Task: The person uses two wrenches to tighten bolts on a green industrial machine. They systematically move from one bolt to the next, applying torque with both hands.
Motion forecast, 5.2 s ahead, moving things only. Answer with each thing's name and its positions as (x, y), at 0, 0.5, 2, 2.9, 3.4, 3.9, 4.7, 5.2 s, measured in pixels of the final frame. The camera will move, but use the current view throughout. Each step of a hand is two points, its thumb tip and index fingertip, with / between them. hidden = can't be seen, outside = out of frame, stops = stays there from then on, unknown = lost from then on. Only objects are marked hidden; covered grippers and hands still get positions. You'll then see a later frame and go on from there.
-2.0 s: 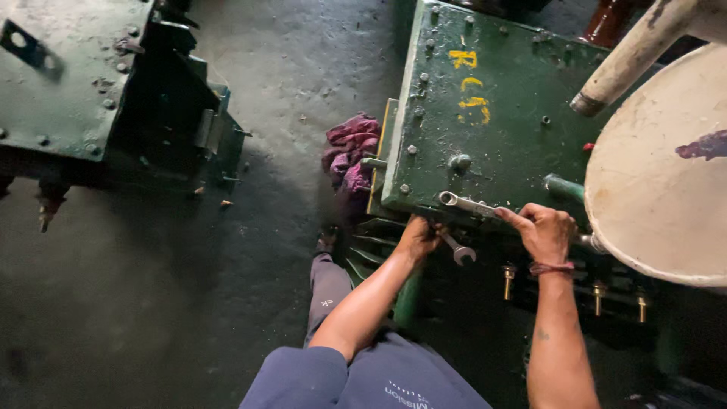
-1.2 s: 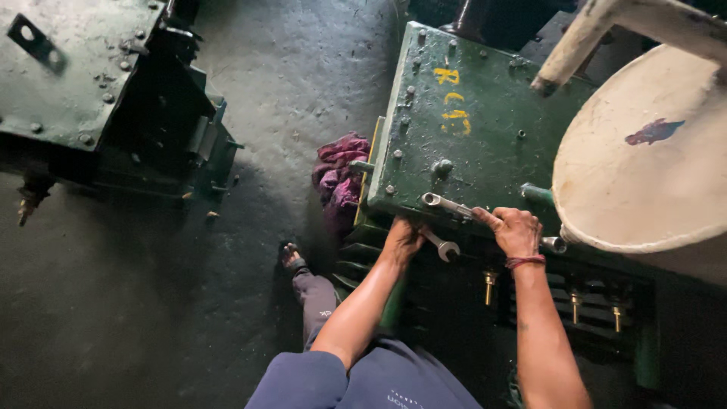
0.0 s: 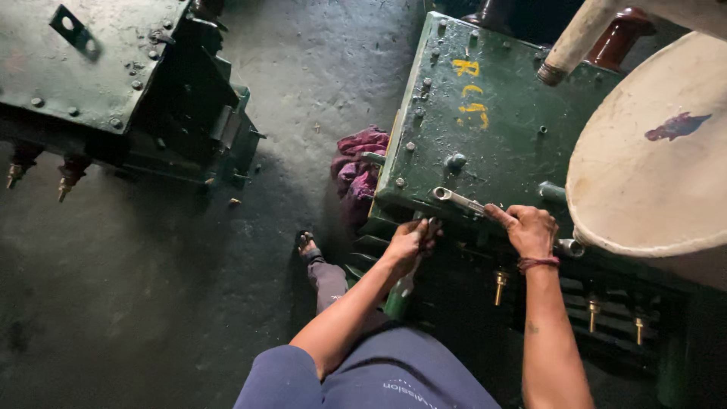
long double-ended ring wrench: (498, 216) (495, 217) (496, 203) (495, 200) (500, 216) (489, 225) (488, 225) (496, 230)
short open-end wrench: (413, 256) (409, 248) (434, 264) (442, 258) (440, 258) (441, 258) (422, 253) (425, 252)
left hand: (427, 221)/(439, 227) (416, 212)/(422, 206) (442, 187)/(408, 178) (446, 180)/(407, 175) (445, 179)/(409, 174) (445, 180)/(407, 180) (431, 187)/(425, 187) (434, 184)/(430, 188)
right hand: (487, 208)/(509, 224) (485, 209)/(504, 223) (485, 207)/(507, 212) (482, 198)/(499, 210) (468, 203)/(486, 214) (475, 212)/(475, 200) (460, 212)/(478, 228) (469, 220)/(496, 245)

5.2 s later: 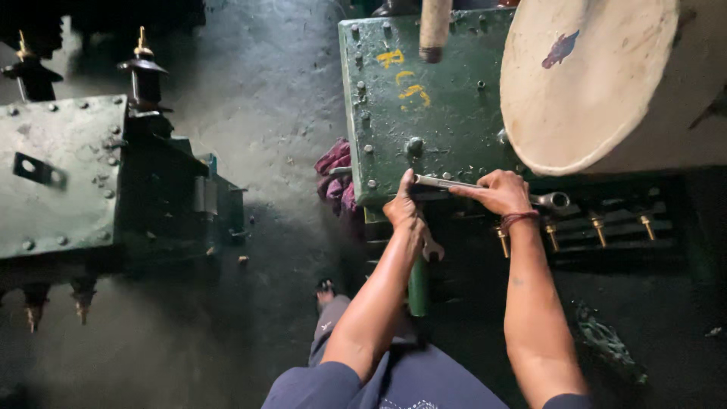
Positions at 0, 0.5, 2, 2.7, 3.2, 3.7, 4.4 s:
long double-ended ring wrench: (482, 190) (453, 241) (490, 199) (483, 199) (478, 194) (490, 204) (483, 191)
short open-end wrench: (427, 235) (436, 244) (435, 242) (426, 244) (434, 215) (429, 239) (429, 244)
left hand: (409, 171)/(408, 176) (421, 177)/(425, 193) (421, 181)/(421, 189) (412, 189)/(405, 190) (418, 147)/(425, 156) (415, 180)/(414, 185) (415, 182)/(415, 186)
right hand: (453, 191)/(488, 203) (444, 233)/(455, 252) (478, 199)/(510, 218) (473, 199)/(511, 213) (457, 185)/(491, 212) (478, 201)/(508, 218) (472, 185)/(503, 199)

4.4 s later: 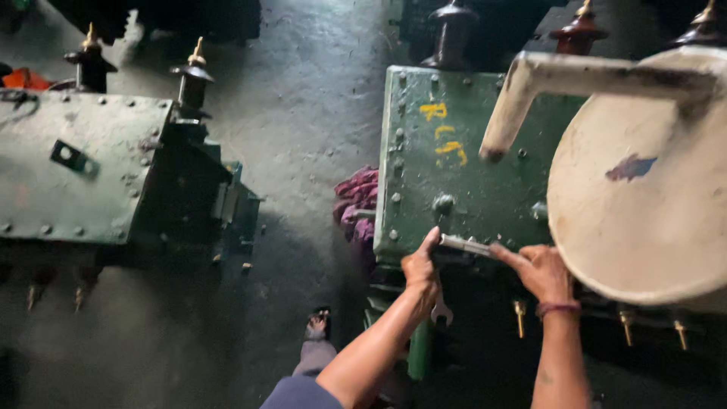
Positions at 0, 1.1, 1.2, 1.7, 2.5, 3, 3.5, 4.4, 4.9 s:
long double-ended ring wrench: (504, 256) (491, 269) (484, 269) (549, 247) (516, 293) (547, 316) (535, 329) (544, 305) (524, 232)
short open-end wrench: (438, 299) (437, 283) (428, 286) (488, 276) (487, 287) (459, 287) (468, 282) (466, 285) (481, 299)
left hand: (435, 233)/(434, 236) (432, 223)/(434, 234) (430, 238)/(431, 243) (462, 229)/(465, 230) (468, 243)/(470, 234) (454, 249)/(459, 243) (457, 252)/(458, 239) (450, 236)/(457, 235) (470, 225)/(436, 221)
right hand: (494, 248)/(524, 268) (489, 261)/(504, 288) (484, 263)/(497, 284) (545, 246)/(566, 257) (518, 291)/(512, 311) (549, 320)/(546, 344) (534, 325)/(535, 350) (547, 300)/(549, 320) (520, 230)/(553, 242)

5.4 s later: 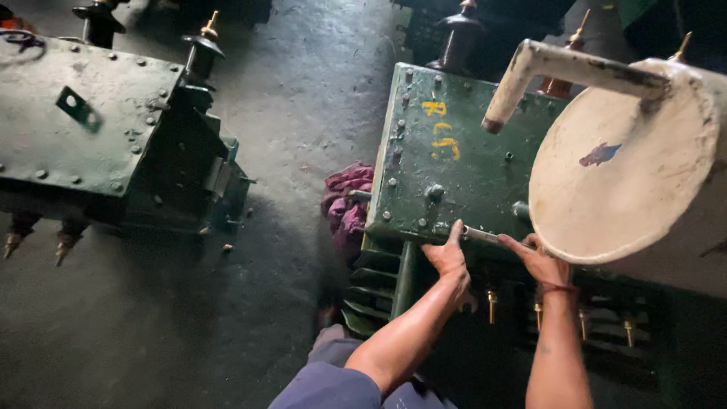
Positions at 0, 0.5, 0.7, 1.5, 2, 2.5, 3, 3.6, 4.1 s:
long double-ended ring wrench: (513, 245) (513, 258) (480, 284) (490, 277) (486, 283) (507, 267) (511, 263) (500, 238) (518, 258)
left hand: (460, 222)/(433, 219) (464, 225)/(452, 225) (460, 224)/(453, 227) (462, 223)/(450, 223) (458, 222)/(450, 225) (461, 221)/(448, 221) (459, 221)/(450, 222) (451, 218)/(438, 218) (466, 206)/(449, 207)
right hand: (501, 245)/(522, 259) (495, 254)/(512, 274) (479, 271)/(488, 290) (487, 260)/(496, 277) (490, 261)/(492, 277) (493, 253)/(505, 274) (494, 254)/(507, 276) (506, 237)/(528, 199) (506, 249)/(515, 279)

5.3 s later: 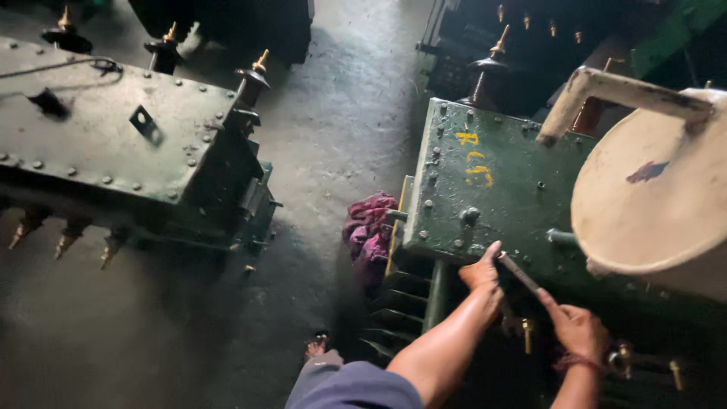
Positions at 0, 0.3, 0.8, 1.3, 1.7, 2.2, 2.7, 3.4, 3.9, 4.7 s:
long double-ended ring wrench: (551, 302) (558, 295) (551, 291) (518, 271) (536, 271) (541, 294) (540, 282) (539, 292) (563, 290) outside
short open-end wrench: (507, 311) (511, 305) (498, 313) (485, 316) (481, 306) (507, 294) (484, 310) (489, 305) (509, 306) (456, 299)
left hand: (499, 238)/(485, 238) (502, 228)/(491, 236) (490, 246)/(479, 249) (476, 250)/(465, 248) (474, 237)/(466, 239) (496, 222)/(489, 238) (476, 244)/(470, 248) (484, 240)/(468, 240) (500, 230)/(487, 233) (466, 277)/(465, 273)
right hand: (541, 293)/(554, 312) (539, 287)/(552, 319) (541, 285)/(567, 300) (565, 267)/(586, 252) (522, 266)/(544, 260) (531, 276)/(551, 308) (534, 277)/(546, 272) (529, 279)/(543, 300) (539, 281)/(557, 317) outside

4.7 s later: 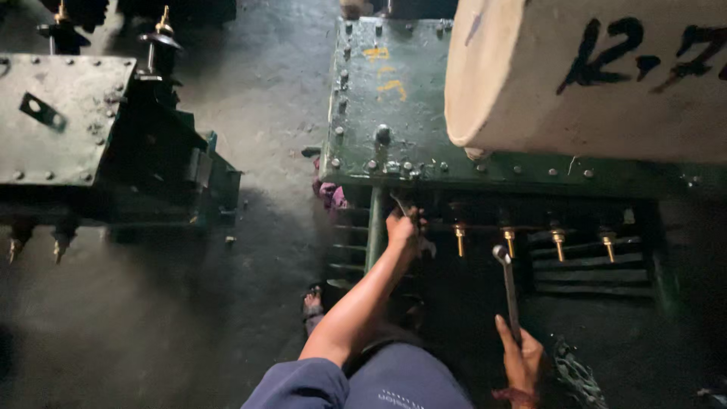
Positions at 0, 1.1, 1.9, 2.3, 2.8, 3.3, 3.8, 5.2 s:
long double-ended ring wrench: (513, 312) (512, 303) (506, 289) (516, 288) (510, 182) (485, 225) (494, 203) (469, 173)
short open-end wrench: (412, 225) (437, 210) (438, 220) (442, 216) (457, 231) (467, 232) hidden hidden
left hand: (418, 202)/(417, 198) (426, 178)/(427, 178) (431, 189)/(433, 184) (436, 181)/(436, 178) (422, 158)/(434, 183) (443, 159)/(442, 173) (457, 151)/(450, 169) (452, 163)/(420, 180)
right hand: (500, 320)/(501, 339) (502, 311)/(511, 333) (499, 297)/(504, 307) (516, 285)/(518, 298) (504, 180)/(527, 195) (487, 213)/(497, 226) (496, 205)/(505, 216) (516, 133)/(534, 142)

